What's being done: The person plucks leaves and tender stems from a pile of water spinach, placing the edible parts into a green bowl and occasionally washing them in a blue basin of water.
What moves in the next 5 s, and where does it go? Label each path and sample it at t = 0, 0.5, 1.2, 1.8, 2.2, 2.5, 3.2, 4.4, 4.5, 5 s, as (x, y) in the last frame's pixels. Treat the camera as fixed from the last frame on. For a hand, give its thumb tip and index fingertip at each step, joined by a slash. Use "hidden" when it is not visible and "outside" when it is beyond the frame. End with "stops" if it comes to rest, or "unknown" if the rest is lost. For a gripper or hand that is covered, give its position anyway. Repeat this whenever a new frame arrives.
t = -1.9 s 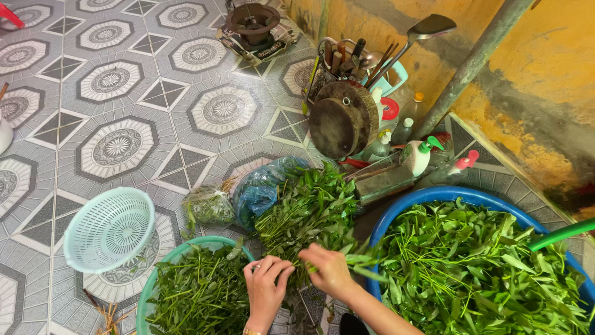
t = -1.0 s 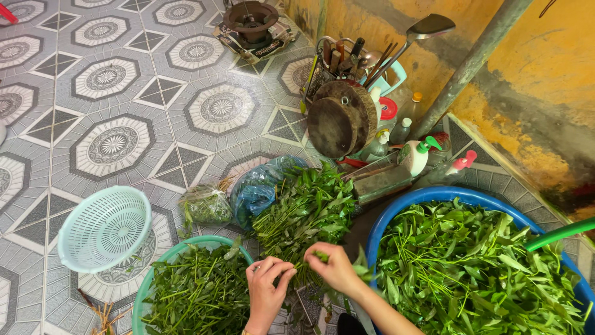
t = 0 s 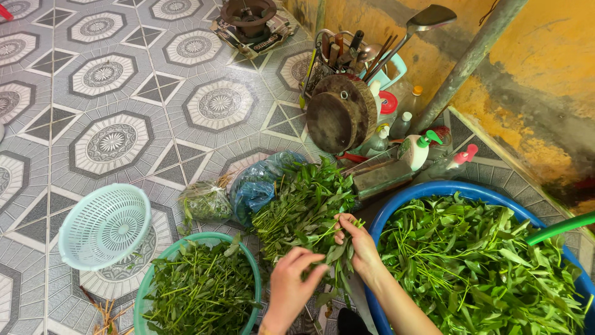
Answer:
bunch of water spinach sprigs: (340, 256) (334, 261) (338, 263) (342, 271) (337, 277) (340, 272) (342, 271) (341, 270) (340, 270) (347, 273)
left hand: (325, 268)/(321, 258) (319, 260)/(320, 260) (258, 252)/(254, 240) (286, 231)/(288, 229) (287, 234)/(288, 232) (234, 262)/(226, 252) (271, 244)/(271, 242) (208, 288)/(208, 279) (218, 269)/(212, 257) (279, 237)/(275, 234)
right hand: (343, 218)/(337, 218) (338, 222)/(333, 223) (340, 220)/(335, 221) (314, 249)/(311, 250) (306, 254)/(301, 258) (335, 233)/(332, 237) (341, 236)/(337, 247) (333, 235)/(328, 237) (332, 233)/(326, 236) (342, 237)/(338, 244)

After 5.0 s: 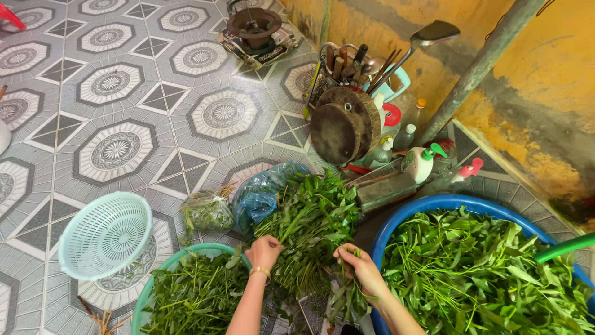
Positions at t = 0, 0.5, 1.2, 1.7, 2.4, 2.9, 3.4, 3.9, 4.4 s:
bunch of water spinach sprigs: (347, 286) (347, 269) (348, 258) (346, 263) (361, 259) (349, 272) (350, 271) (330, 288) (339, 289)
leafy water spinach stem: hidden (309, 254) (300, 240) (288, 240) (309, 244) (312, 247) (303, 283) hidden hidden
left hand: (278, 247)/(275, 245) (282, 277)/(278, 273) (288, 281)/(287, 278) (290, 284)/(288, 281) (286, 280)/(284, 275) (292, 283)/(288, 277) (289, 289)/(285, 284) (253, 263)/(251, 258) (273, 248)/(274, 246)
right hand: (341, 249)/(337, 256) (306, 270)/(303, 262) (304, 286)/(292, 271) (298, 279)/(292, 269) (310, 267)/(306, 258) (305, 275)/(307, 270) (301, 286)/(299, 277) (328, 248)/(322, 253) (333, 250)/(327, 258)

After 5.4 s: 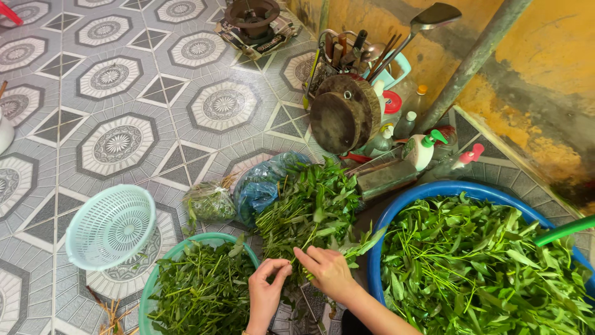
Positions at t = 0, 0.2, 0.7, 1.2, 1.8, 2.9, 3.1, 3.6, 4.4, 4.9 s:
bunch of water spinach sprigs: (359, 248) (358, 247) (334, 272) (331, 271) (331, 271) (354, 253) (363, 252) (356, 259) (359, 258) (355, 255)
leafy water spinach stem: (313, 236) (321, 240) (301, 231) (303, 248) (302, 244) hidden hidden hidden hidden hidden
left hand: (288, 267)/(287, 265) (287, 268)/(288, 266) (240, 268)/(236, 261) (301, 257)/(300, 255) (316, 268)/(316, 266) (302, 258)/(301, 250) (365, 261)/(365, 255) (350, 247)/(350, 246) (363, 269)/(359, 267) (365, 276)/(358, 274)
right hand: (311, 270)/(296, 248) (312, 275)/(299, 255) (337, 224)/(331, 228) (334, 227)/(330, 230) (334, 226)/(329, 230) (375, 217)/(371, 218) (370, 222)/(365, 221) (360, 221)/(357, 225) (363, 221)/(361, 224) (371, 218)/(368, 220)

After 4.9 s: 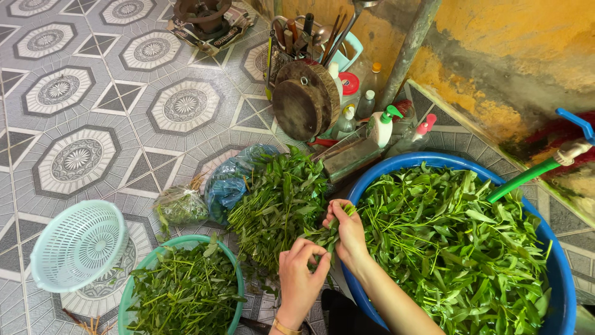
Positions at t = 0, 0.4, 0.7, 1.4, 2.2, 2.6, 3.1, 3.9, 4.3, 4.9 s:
bunch of water spinach sprigs: (324, 240) (347, 230) (377, 232) hidden hidden hidden hidden hidden hidden hidden
left hand: (330, 258)/(324, 258) (291, 253)/(292, 250) (276, 261)/(277, 260) (183, 290)/(163, 288) (229, 273)/(226, 273) (262, 267)/(259, 266) (230, 279)/(227, 278) (259, 269)/(256, 266) (253, 276)/(254, 272) (236, 278)/(233, 272)
right hand: (335, 202)/(333, 204) (371, 189)/(367, 191) (398, 202)/(426, 192) (384, 259)/(376, 251) (366, 221)/(370, 212) (279, 267)/(264, 255) (296, 246)/(294, 246) (275, 265)/(266, 253) (289, 234)/(286, 225) (269, 244)/(262, 231)

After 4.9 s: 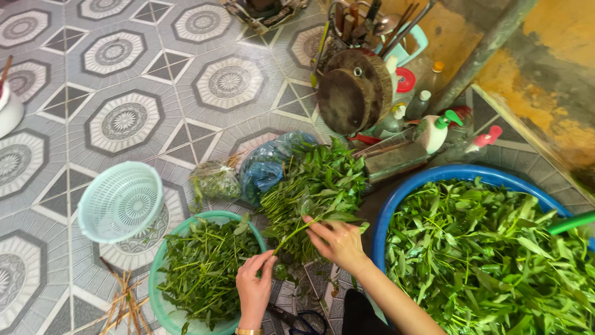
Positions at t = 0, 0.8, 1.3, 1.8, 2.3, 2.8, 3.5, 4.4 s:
leafy water spinach stem: (305, 226) (257, 228) (248, 233) (236, 227) (273, 248) hidden hidden hidden
small bunch of water spinach sprigs: hidden hidden hidden hidden hidden (325, 247) (343, 254) (352, 241)
leafy water spinach stem: hidden hidden hidden hidden hidden hidden (301, 205) (312, 251)
left hand: (273, 259)/(270, 253) (222, 260)/(221, 254) (221, 265)/(219, 260) (218, 267)/(216, 263) (260, 260)/(261, 256) (236, 245)/(229, 234) (280, 237)/(279, 232) (290, 259)/(291, 253)
right hand: (311, 232)/(305, 218) (271, 250)/(263, 240) (262, 232)/(257, 227) (244, 256)/(237, 247) (278, 244)/(277, 245) (320, 217)/(315, 222) (340, 229)/(334, 236) (304, 253)/(303, 249)

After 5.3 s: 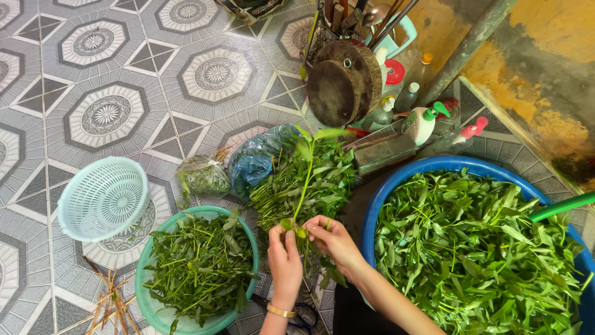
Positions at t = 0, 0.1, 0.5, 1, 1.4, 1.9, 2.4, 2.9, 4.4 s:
small bunch of water spinach sprigs: (327, 263) (325, 265) (320, 272) (356, 230) (334, 244) (337, 246) (350, 247) (348, 256) (339, 265)
leafy water spinach stem: (306, 181) (315, 184) (328, 190) (323, 205) (309, 227) (309, 219) (341, 233) hidden hidden
leafy water spinach stem: hidden hidden hidden hidden hidden hidden hidden (283, 220) (299, 195)
left hand: (289, 232)/(288, 227) (295, 231)/(292, 228) (297, 236)/(295, 234) (287, 247)/(288, 246) (250, 252)/(251, 249) (209, 260)/(209, 252) (239, 236)/(237, 226) (265, 233)/(262, 231) (290, 230)/(287, 223)
right hand: (311, 227)/(307, 228) (309, 228)/(306, 230) (310, 233)/(309, 237) (317, 236)/(306, 218) (325, 212)/(321, 209) (346, 200)/(339, 199) (364, 201)/(357, 201) (350, 211)/(344, 214) (327, 230)/(322, 232)

